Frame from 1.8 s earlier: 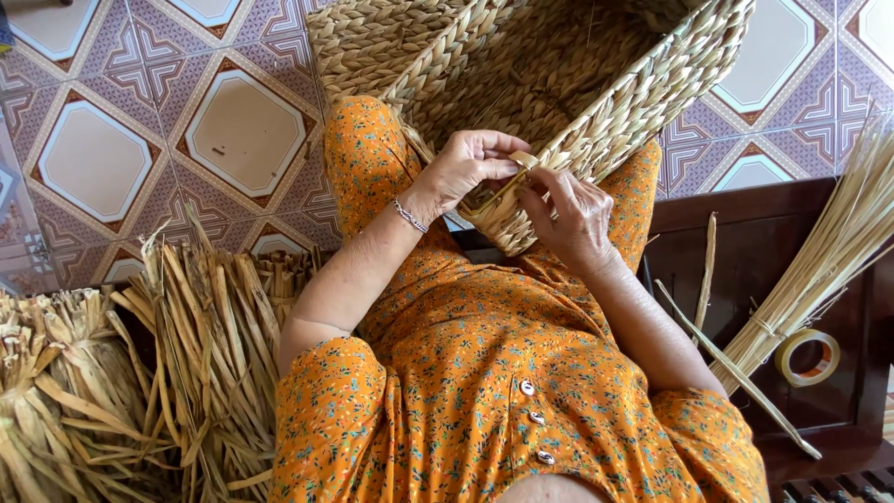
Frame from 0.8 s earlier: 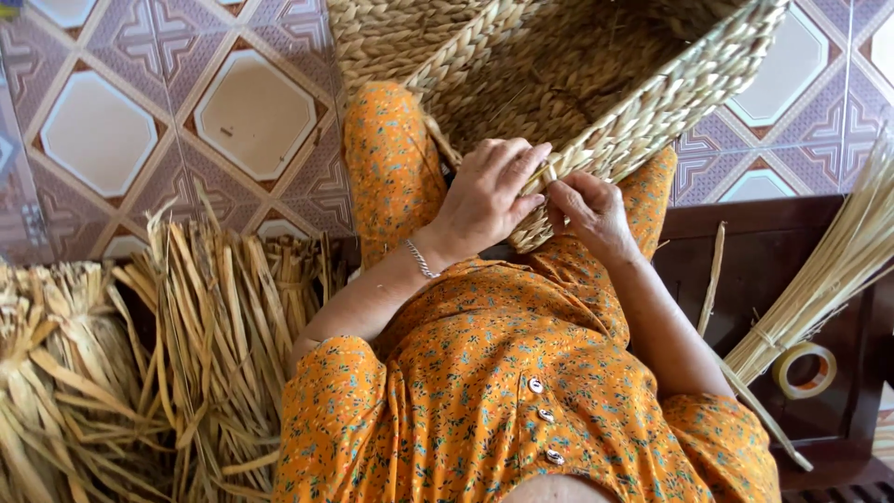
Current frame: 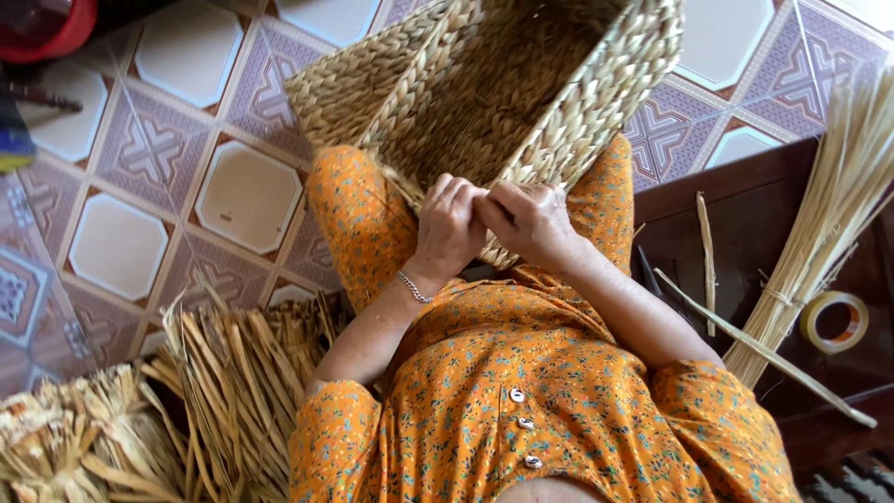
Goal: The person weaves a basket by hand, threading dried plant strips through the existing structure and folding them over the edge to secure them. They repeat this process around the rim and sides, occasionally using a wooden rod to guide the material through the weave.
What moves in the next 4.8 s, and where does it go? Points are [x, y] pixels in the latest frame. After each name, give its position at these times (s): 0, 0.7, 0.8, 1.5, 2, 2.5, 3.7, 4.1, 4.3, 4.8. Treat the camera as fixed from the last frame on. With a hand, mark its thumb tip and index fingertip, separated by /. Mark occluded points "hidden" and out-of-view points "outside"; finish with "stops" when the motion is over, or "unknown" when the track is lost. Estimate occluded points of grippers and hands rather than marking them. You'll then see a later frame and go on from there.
rectangular woven basket: [520, 98] [522, 93] [525, 95] [511, 100] [508, 102] [508, 106] [498, 105] stops
short dried plant strip: [708, 263] [719, 239] [719, 241] [629, 226] [525, 213] [489, 184] [502, 201] [521, 227] [520, 236] [369, 182]
left hand: [485, 200]/[485, 195] [485, 186]/[476, 182] [482, 184]/[476, 184] [469, 183]/[472, 178] [474, 185]/[480, 178] [477, 187]/[485, 179] [474, 195]/[472, 190] [480, 188]/[473, 193] [474, 188]/[472, 180] [445, 178]/[456, 177]
right hand: [482, 198]/[496, 207] [705, 218]/[718, 205] [700, 221]/[720, 210] [614, 190]/[616, 180] [504, 189]/[508, 190] [493, 180]/[506, 189] [516, 205]/[519, 201] [538, 238]/[555, 239] [537, 247]/[550, 251] [480, 199]/[486, 190]

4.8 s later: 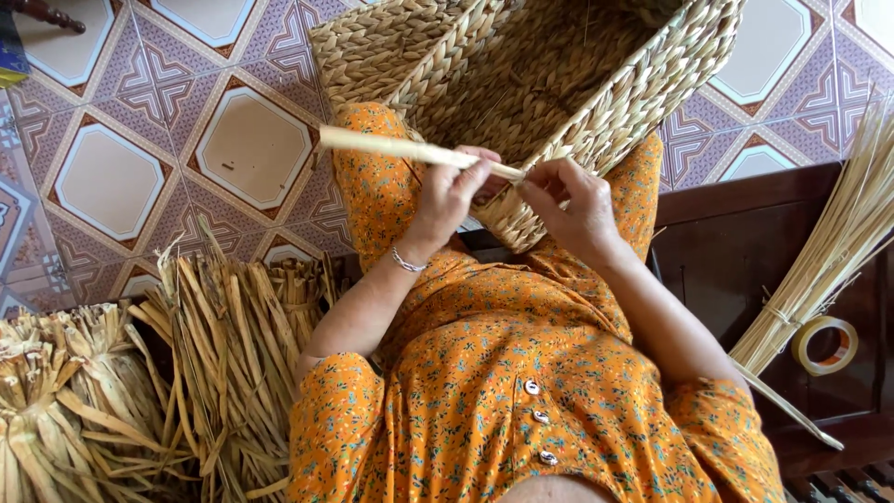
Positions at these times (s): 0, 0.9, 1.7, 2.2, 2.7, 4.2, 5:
rectangular woven basket: [562, 91] [553, 92] [558, 90] [561, 91] [570, 100] [591, 109] [566, 102]
short dried plant strip: [422, 152] [444, 120] [629, 163] [630, 212] [731, 211] [753, 280] [753, 280]
long dried plant strip: [751, 379] [751, 379] [751, 379] [751, 379] [751, 379] [716, 367] [613, 203]
left hand: [487, 162]/[497, 162] [417, 100]/[408, 90] [509, 171]/[502, 129] [507, 164]/[508, 162] [530, 178]/[518, 174] [545, 154]/[550, 146] [536, 159]/[540, 151]
right hand: [523, 187]/[530, 180] [512, 189]/[512, 177] [548, 178]/[544, 174] [543, 186]/[544, 181] [736, 208]/[725, 217] [674, 291]/[682, 296] [567, 161]/[575, 166]

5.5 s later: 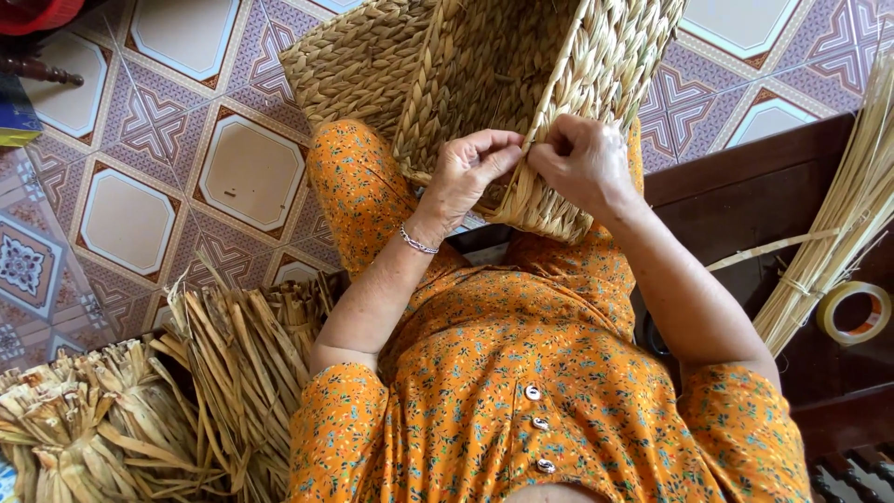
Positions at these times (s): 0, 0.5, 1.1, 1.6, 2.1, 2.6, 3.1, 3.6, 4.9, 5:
long dried plant strip: [587, 175] [612, 212] [603, 189] [615, 198] [592, 257] [475, 246] [398, 191] [394, 178] [329, 142] [328, 148]
left hand: [513, 151]/[524, 142] [495, 149]/[503, 146] [508, 168]/[514, 162] [527, 158]/[515, 170] [537, 187]/[524, 171] [483, 162]/[506, 163] [384, 138]/[391, 133] [383, 130]/[386, 121] [289, 135]/[295, 126] [284, 135]/[282, 137]
right hand: [546, 150]/[554, 160] [542, 153]/[554, 160] [571, 184]/[582, 178] [596, 186]/[626, 198] [588, 217]/[564, 225] [516, 175]/[535, 170] [526, 169]/[538, 169] [526, 188]/[508, 180] [525, 177]/[521, 168] [523, 172]/[526, 168]

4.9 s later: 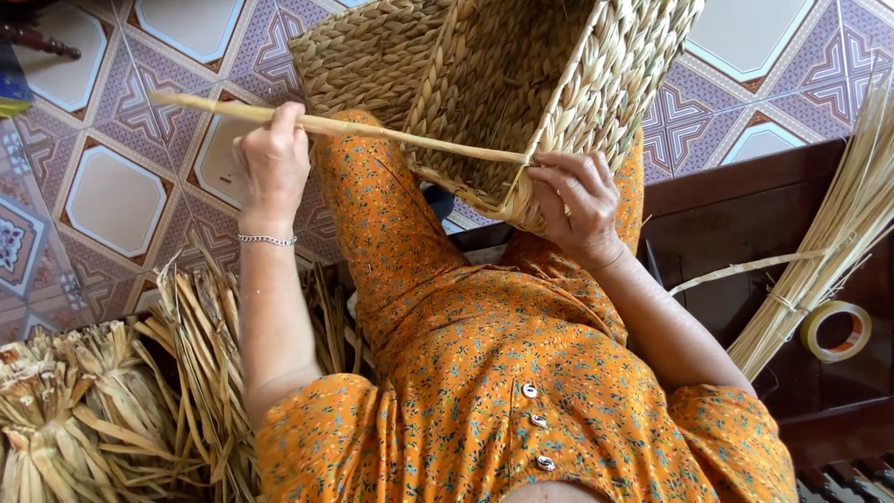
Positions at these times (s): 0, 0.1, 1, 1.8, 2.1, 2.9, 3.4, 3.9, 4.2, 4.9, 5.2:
long dried plant strip: [342, 129] [341, 135] [432, 75] [423, 59] [443, 41] [446, 57] [452, 59] [467, 63] [520, 164] [576, 197] [684, 242]
left hand: [299, 119]/[306, 111] [294, 119]/[292, 122] [487, 154]/[491, 150] [516, 172]/[519, 162] [521, 177]/[523, 166] [535, 197]/[515, 131] [539, 193]/[511, 124] [531, 192]/[489, 113] [536, 196]/[530, 157] [540, 200]/[536, 164] [530, 195]/[522, 156]
right hand: [535, 178]/[532, 170] [533, 174]/[536, 170] [541, 177]/[550, 171] [540, 179]/[544, 172] [542, 181]/[543, 170] [541, 183]/[537, 173] [562, 193]/[569, 184] [563, 187]/[565, 206] [633, 245]/[639, 245] [725, 258]/[742, 289] [856, 328]/[875, 353]

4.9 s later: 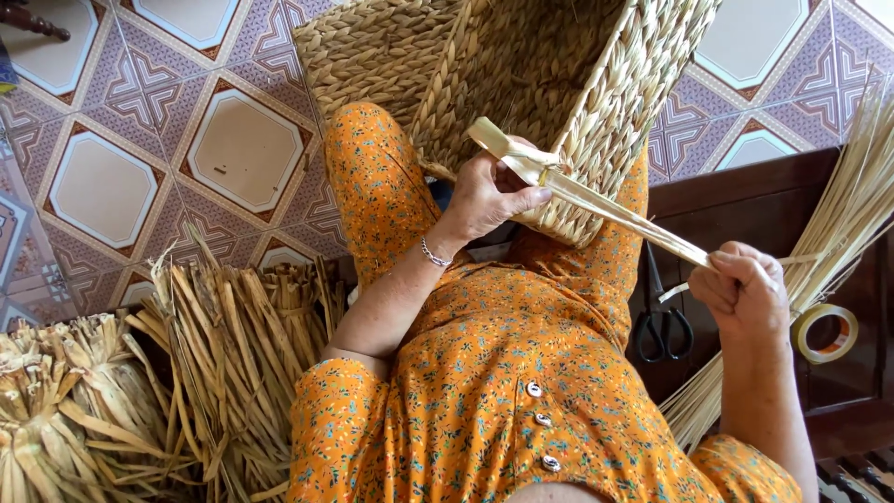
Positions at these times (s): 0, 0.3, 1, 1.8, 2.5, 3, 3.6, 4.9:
long dried plant strip: [580, 193] [680, 240] [614, 246] [623, 233] [391, 160] [336, 101] [320, 102] [507, 122]
left hand: [545, 194]/[541, 158] [535, 190]/[528, 149] [546, 167]/[530, 163] [541, 178]/[536, 159] [414, 133]/[433, 136] [292, 82]/[214, 72] [254, 69]/[270, 70] [530, 168]/[525, 154]
right hand: [725, 256]/[741, 287] [847, 327]/[863, 351] [712, 266]/[722, 249] [596, 219]/[596, 233] [529, 171]/[529, 151] [538, 184]/[530, 145] [534, 201]/[527, 181] [547, 190]/[544, 165]

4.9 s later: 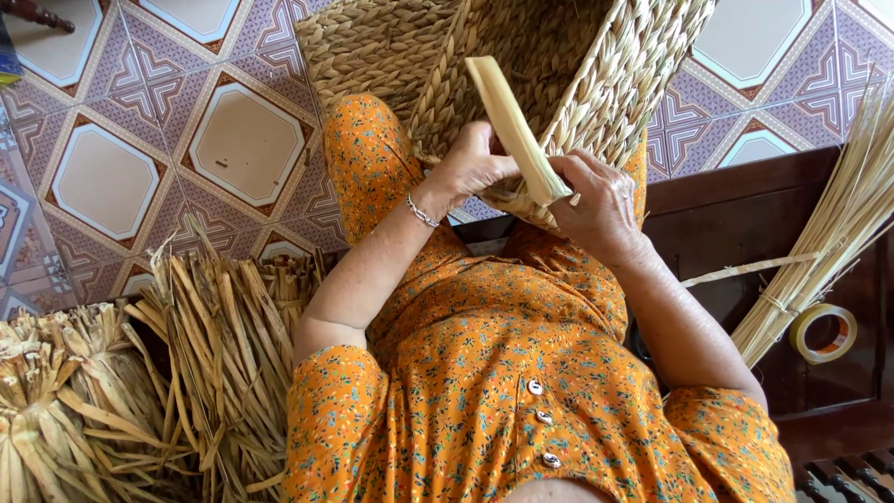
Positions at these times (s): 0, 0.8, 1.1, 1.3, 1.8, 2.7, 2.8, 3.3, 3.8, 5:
long dried plant strip: [510, 123] [511, 136] [517, 150] [521, 156] [542, 174] [606, 247] [598, 258] [605, 290] [497, 253] [366, 117]
left hand: [531, 169]/[527, 156] [525, 169]/[525, 152] [526, 189]/[527, 169] [526, 196]/[522, 129] [532, 194]/[524, 131] [557, 171]/[536, 162] [549, 170]/[530, 171] [534, 176]/[528, 157] [482, 192]/[497, 187] [299, 82]/[342, 103]
right hand: [549, 191]/[547, 167] [542, 185]/[554, 171] [552, 196]/[557, 174] [559, 195]/[568, 174] [665, 285]/[663, 282] [618, 241]/[616, 217] [585, 227]/[584, 216] [569, 248]/[574, 251] [544, 177]/[533, 148] [525, 213]/[530, 189]

